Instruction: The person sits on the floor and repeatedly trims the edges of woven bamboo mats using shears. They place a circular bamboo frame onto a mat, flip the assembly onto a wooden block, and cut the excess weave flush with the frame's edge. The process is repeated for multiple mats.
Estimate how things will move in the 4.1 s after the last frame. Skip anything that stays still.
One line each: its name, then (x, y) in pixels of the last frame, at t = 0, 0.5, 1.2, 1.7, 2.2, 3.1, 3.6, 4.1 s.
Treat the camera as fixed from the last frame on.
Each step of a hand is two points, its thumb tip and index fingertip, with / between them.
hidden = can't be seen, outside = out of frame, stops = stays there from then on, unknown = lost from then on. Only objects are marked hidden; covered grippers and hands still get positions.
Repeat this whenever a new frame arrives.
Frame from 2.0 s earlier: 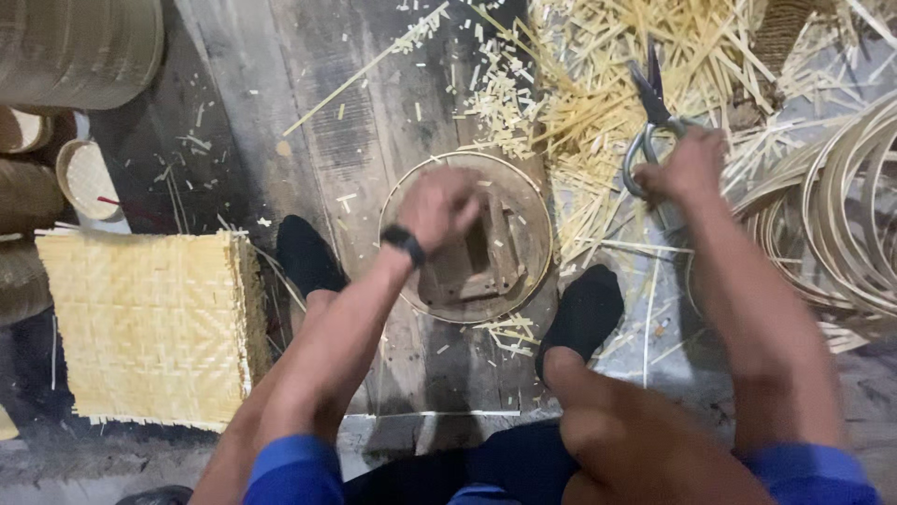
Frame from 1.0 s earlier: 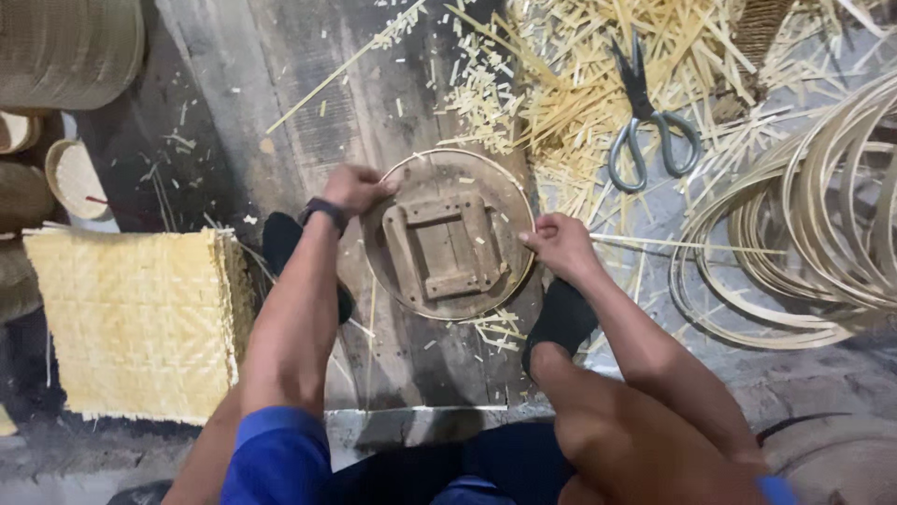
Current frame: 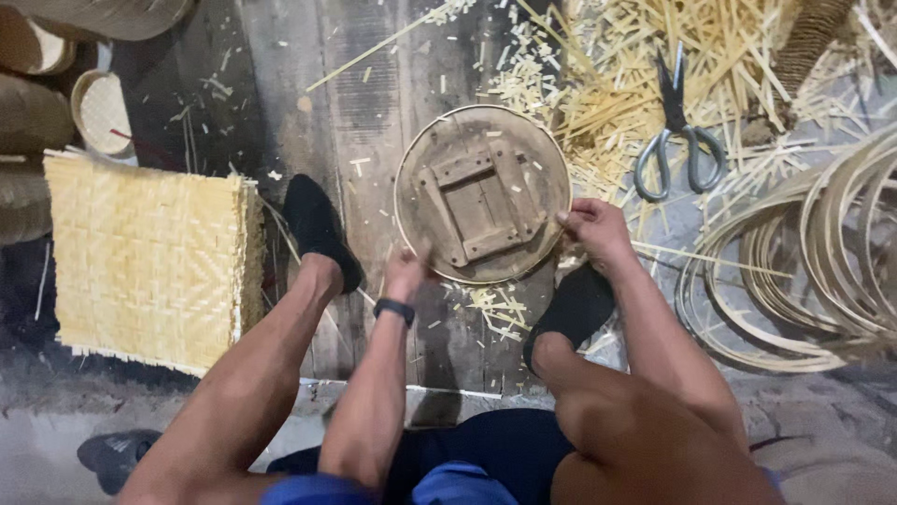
round wooden mold block: (482, 195) (485, 194) (551, 203) (578, 269) (521, 191) (477, 185) stops
round woven bamboo tray: (482, 194) (484, 194) (536, 170) (449, 172) hidden hidden hidden hidden
square woven bamboo mat: (146, 261) (146, 261) (146, 261) (146, 261) (146, 261) (139, 257) (134, 234) (490, 201)
left hand: (427, 248)/(422, 258) (450, 271)/(445, 272) (479, 236)/(460, 191) (418, 233)/(420, 217) (318, 188)/(276, 159) (252, 257)/(213, 257) (256, 210)/(251, 208) (489, 313)/(504, 294)
right hand: (561, 212)/(565, 207) (562, 214)/(570, 210) (548, 201)/(535, 180) (629, 263)/(592, 248) (590, 196)/(553, 182) (529, 253)/(522, 270) (533, 255)/(529, 268) (587, 216)/(586, 215)

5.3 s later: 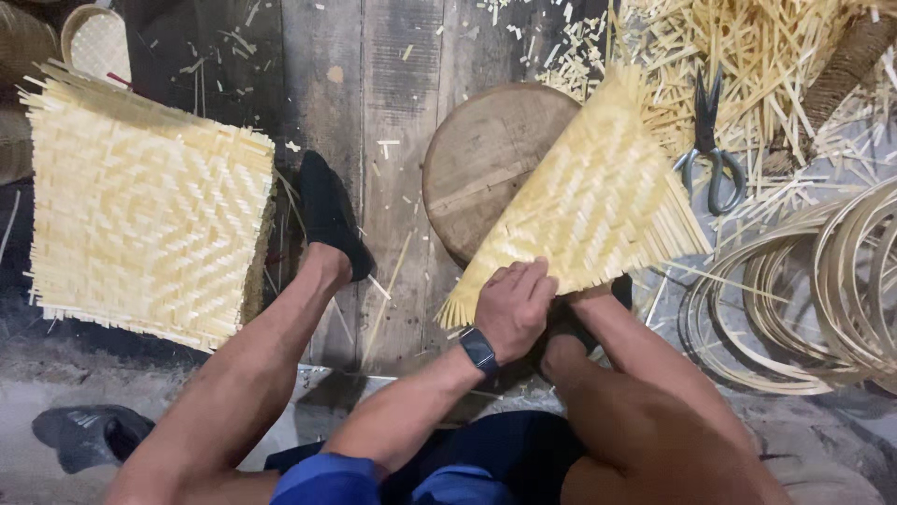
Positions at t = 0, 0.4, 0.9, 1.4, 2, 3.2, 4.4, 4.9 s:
square woven bamboo mat: (589, 203) (516, 172) (491, 157) (484, 144) (527, 165) stops
thin bamboo hoop: hidden hidden outside outside outside (623, 176) (538, 156) (535, 229)
left hand: (540, 290)/(544, 285) (426, 184)/(411, 171) (416, 171)/(398, 166) (411, 163)/(372, 146) (509, 127)/(468, 83) (591, 271)/(569, 267) (398, 133)/(411, 134) (425, 152)/(425, 164)
right hand: (508, 238)/(522, 192) (506, 235)/(518, 191) outside outside outside (864, 126)/(782, 133) (667, 158)/(671, 147) (651, 146)/(660, 184)

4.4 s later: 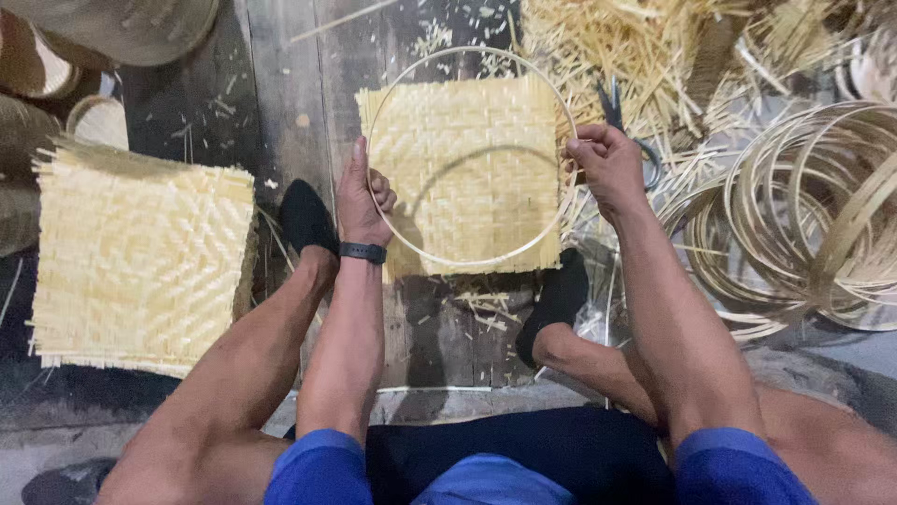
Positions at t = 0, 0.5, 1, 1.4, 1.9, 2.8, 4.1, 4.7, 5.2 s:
square woven bamboo mat: (462, 175) (462, 175) (462, 175) (462, 175) (462, 175) (462, 175) (468, 158) stops
thin bamboo hoop: (471, 156) (480, 216) (461, 174) (466, 176) (470, 176) (474, 177) (470, 156) stops
left hand: (356, 151)/(368, 153) (381, 166)/(383, 178) (372, 162)/(368, 161) (388, 180)/(379, 160) (392, 180)/(384, 177) (392, 183)/(383, 182) (450, 97)/(447, 103) (452, 87)/(442, 105) (456, 87)/(443, 110)
right hand: (570, 142)/(573, 136) (557, 136)/(572, 165) (549, 167)/(554, 164) (550, 175)/(554, 167) (554, 174)/(559, 167) (554, 180)/(560, 174) (479, 109)/(481, 79) (507, 112)/(527, 114) (499, 90)/(513, 100)

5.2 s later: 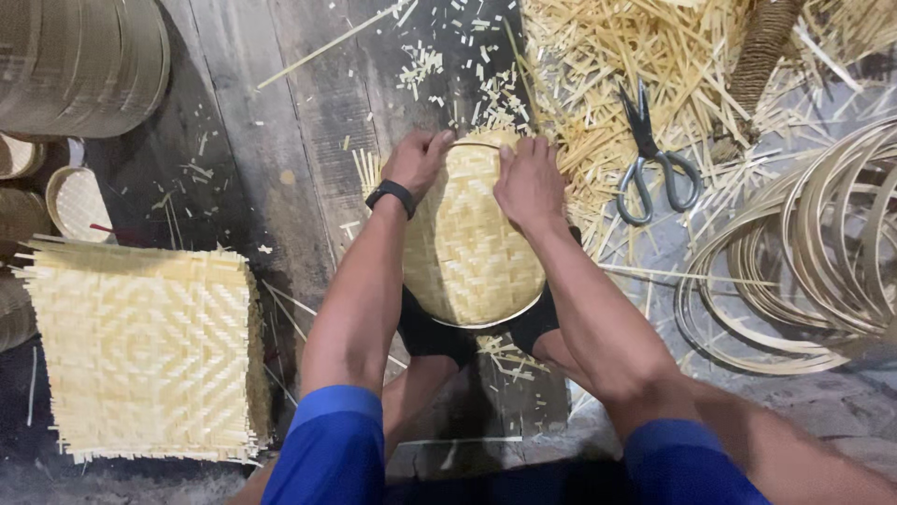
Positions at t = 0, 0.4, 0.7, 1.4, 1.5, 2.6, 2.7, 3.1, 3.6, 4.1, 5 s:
large metal shears: (649, 154) (649, 154) (649, 154) (649, 154) (649, 154) (649, 154) (649, 154) (649, 154) (649, 154) (649, 154) (631, 185)
square woven bamboo mat: (472, 231) (472, 236) (474, 230) (471, 228) (479, 233) (482, 234) (476, 237) (489, 222) (466, 234) (473, 231) (472, 240)
thin bamboo hoop: (474, 234) (473, 238) (476, 231) (474, 231) (481, 236) (483, 236) (476, 239) (488, 223) (466, 235) stops
left hand: (449, 134)/(438, 155) (445, 137)/(433, 161) (444, 136)/(433, 160) (438, 129)/(427, 144) (426, 126)/(420, 121) (369, 170)/(372, 198) (367, 171)/(370, 197) (372, 194)/(350, 195) (361, 221)/(387, 225) (336, 222)/(359, 216) (523, 244)/(478, 187)
right hand: (502, 144)/(520, 146) (505, 138)/(511, 167) (520, 145)/(525, 178) (501, 147)/(505, 142) (443, 142)/(432, 131) (457, 326)/(450, 291) (454, 326)/(446, 292) (524, 230)/(520, 216) (557, 209)/(564, 212) (613, 187)/(567, 187) (624, 223)/(638, 209)

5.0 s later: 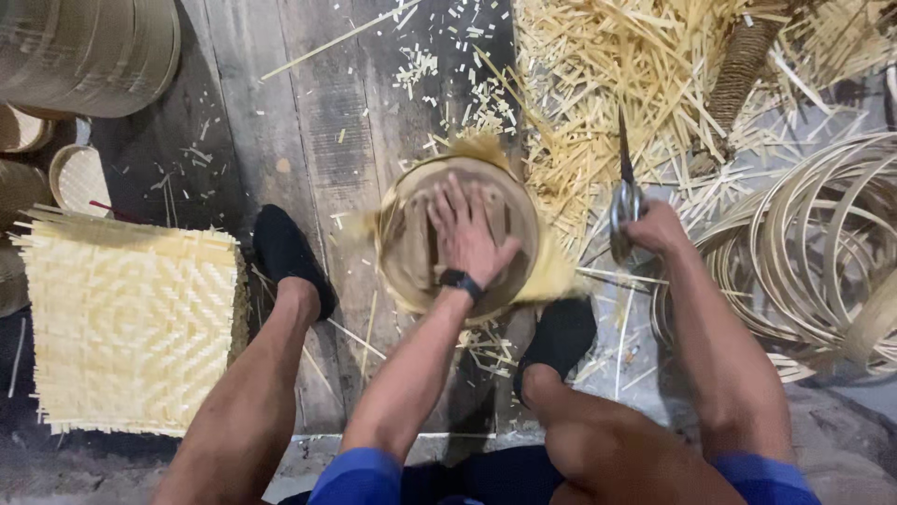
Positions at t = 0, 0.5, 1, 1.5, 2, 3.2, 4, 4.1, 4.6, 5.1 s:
large metal shears: (626, 189) (556, 229) (556, 210) (565, 214) (551, 198) (558, 204) (560, 197) (561, 197) (533, 194) (524, 198)
round wooden mold block: (460, 234) (455, 233) (451, 239) (455, 241) (453, 242) (458, 246) (457, 247) (459, 249) (459, 250) (449, 252)
square woven bamboo mat: (462, 234) (455, 237) (451, 241) (455, 243) (453, 242) (456, 246) (456, 246) (459, 248) (460, 249) (450, 249)
thin bamboo hoop: (460, 236) (455, 237) (451, 241) (455, 243) (453, 242) (458, 246) (458, 247) (460, 249) (460, 250) (450, 252)
left hand: (514, 242)/(471, 183) (507, 250)/(485, 199) (497, 272)/(497, 212) (483, 291)/(507, 238) (510, 257)/(467, 221) (494, 253)/(439, 219) (497, 285)/(478, 221) (496, 289)/(478, 223) (474, 306)/(491, 241) (501, 259)/(456, 224)
right hand: (620, 228)/(635, 215) (560, 247)/(582, 235) (559, 226)/(578, 213) (565, 223)/(580, 201) (555, 224)/(577, 196) (574, 223)/(583, 198) (572, 209)/(583, 201) (577, 202)/(583, 197) (553, 217)/(563, 192) (544, 210)/(553, 192)

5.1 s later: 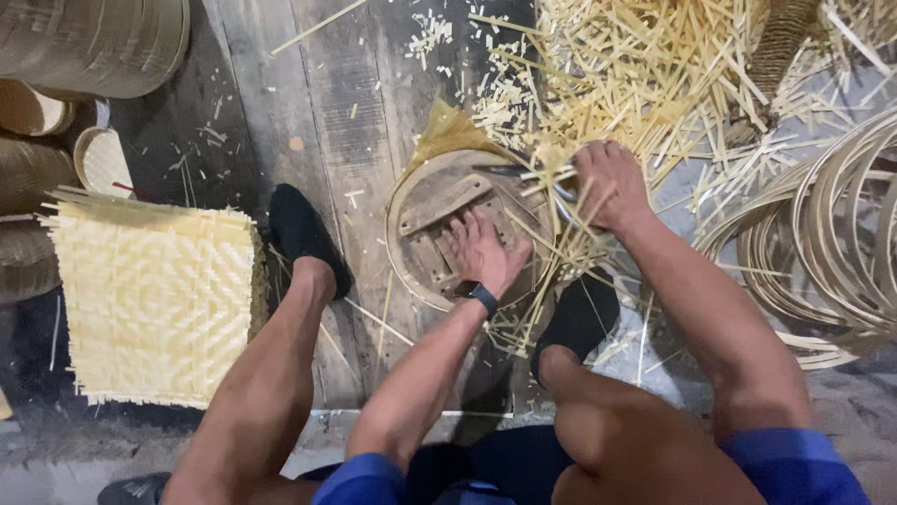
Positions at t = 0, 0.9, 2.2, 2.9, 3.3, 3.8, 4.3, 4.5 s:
large metal shears: (549, 174) (562, 173) (552, 161) (688, 106) (696, 104) stops
round wooden mold block: (471, 231) (477, 229) (478, 234) (480, 228) (491, 225) stops
left hand: (525, 239)/(478, 202) (523, 268)/(495, 213) (472, 301)/(505, 242) (494, 238)/(495, 228) (526, 160)/(523, 149) (528, 162)/(522, 145) (520, 162)/(511, 148) (519, 160)/(516, 145)
right hand: (573, 186)/(583, 166) (575, 187)/(595, 169) (560, 180)/(593, 160) (680, 149)/(743, 103) (552, 218)/(562, 217) (555, 215)/(566, 220) (546, 218)/(557, 217) (546, 216)/(561, 217)

